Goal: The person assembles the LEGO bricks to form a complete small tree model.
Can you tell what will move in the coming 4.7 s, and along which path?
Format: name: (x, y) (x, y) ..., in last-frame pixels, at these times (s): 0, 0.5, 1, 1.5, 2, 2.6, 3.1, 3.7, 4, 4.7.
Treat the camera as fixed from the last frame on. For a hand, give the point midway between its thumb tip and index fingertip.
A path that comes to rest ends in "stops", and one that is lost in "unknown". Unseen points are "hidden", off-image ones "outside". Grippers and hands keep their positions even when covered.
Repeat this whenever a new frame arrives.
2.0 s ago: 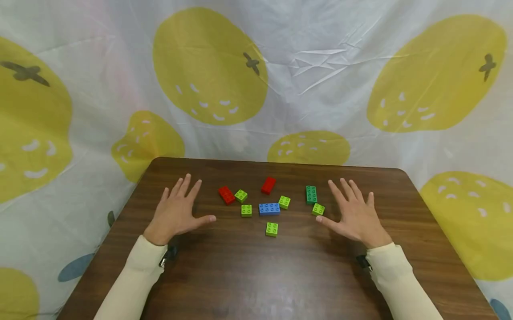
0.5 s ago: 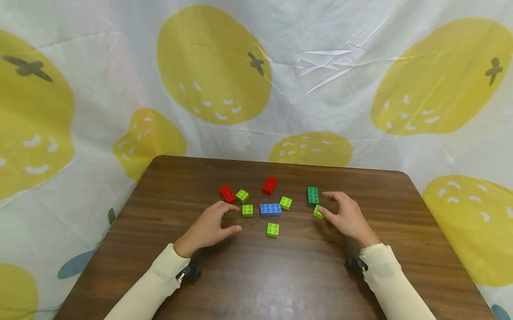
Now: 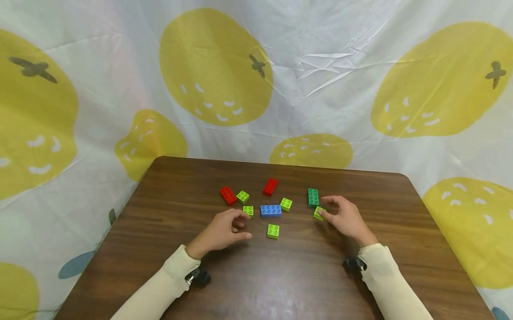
lime green square brick: (319, 213) (320, 213) (319, 213) (314, 215) (303, 212) (292, 214) (281, 220) (274, 230) stops
left hand: (254, 224) (263, 229) (268, 228) (272, 228) stops
right hand: (320, 202) (317, 207) (317, 209) (312, 209) (303, 207) (291, 210) (280, 217) (274, 224) stops

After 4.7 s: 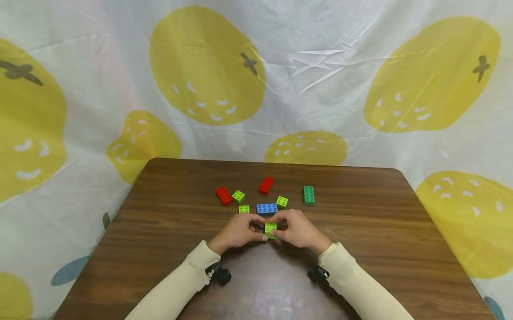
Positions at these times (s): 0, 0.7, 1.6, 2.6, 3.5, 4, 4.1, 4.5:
lime green square brick: (282, 202) (282, 202) hidden (281, 203) (280, 203) (275, 210) (275, 213) (274, 219)
right hand: (270, 224) (271, 225) (278, 198) (281, 198) (280, 198) (275, 205) (275, 207) (273, 215)

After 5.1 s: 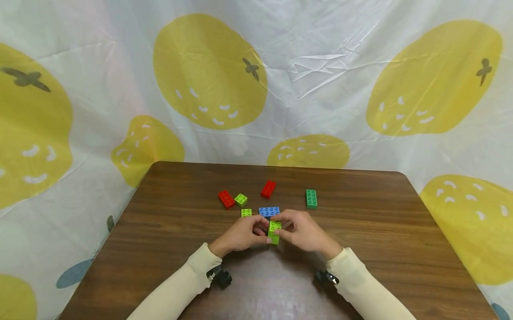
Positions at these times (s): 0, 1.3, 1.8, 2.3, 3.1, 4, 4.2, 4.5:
right hand: (275, 223) (274, 227) (274, 227) (280, 218) (280, 195) (272, 183) (270, 184) (268, 184)

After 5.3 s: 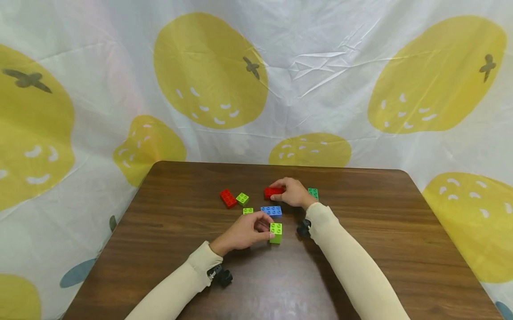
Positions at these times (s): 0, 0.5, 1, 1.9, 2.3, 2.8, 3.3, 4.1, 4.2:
red rectangular brick: (274, 193) (276, 193) (280, 198) (289, 219) (288, 225) stops
left hand: (276, 227) (276, 227) (276, 226) (276, 226) (276, 227) (276, 227) (276, 227) (272, 219) (268, 214)
right hand: (273, 190) (274, 191) (278, 197) (283, 217) (282, 223) stops

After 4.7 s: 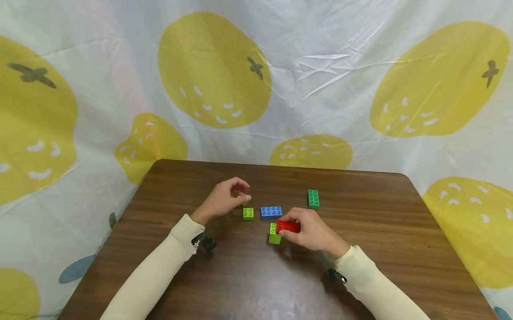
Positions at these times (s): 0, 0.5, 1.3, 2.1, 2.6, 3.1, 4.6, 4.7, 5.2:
red rectangular brick: hidden (230, 200) (229, 198) (229, 202) (231, 202) (237, 206) (264, 222) stops
left hand: (253, 191) (244, 181) (241, 191) (240, 202) (243, 201) (249, 205) (275, 222) stops

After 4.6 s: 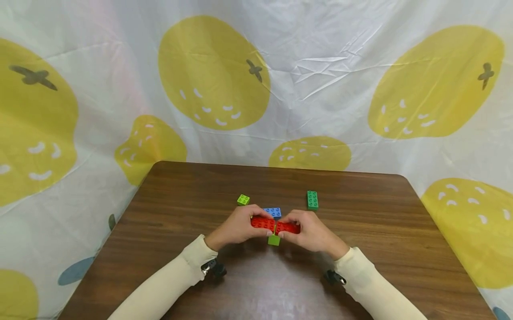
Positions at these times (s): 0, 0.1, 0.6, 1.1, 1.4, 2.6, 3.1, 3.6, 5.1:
right hand: (280, 227) (280, 227) (280, 227) (279, 227) (279, 227) (287, 210) (302, 194) (310, 191) (308, 196)

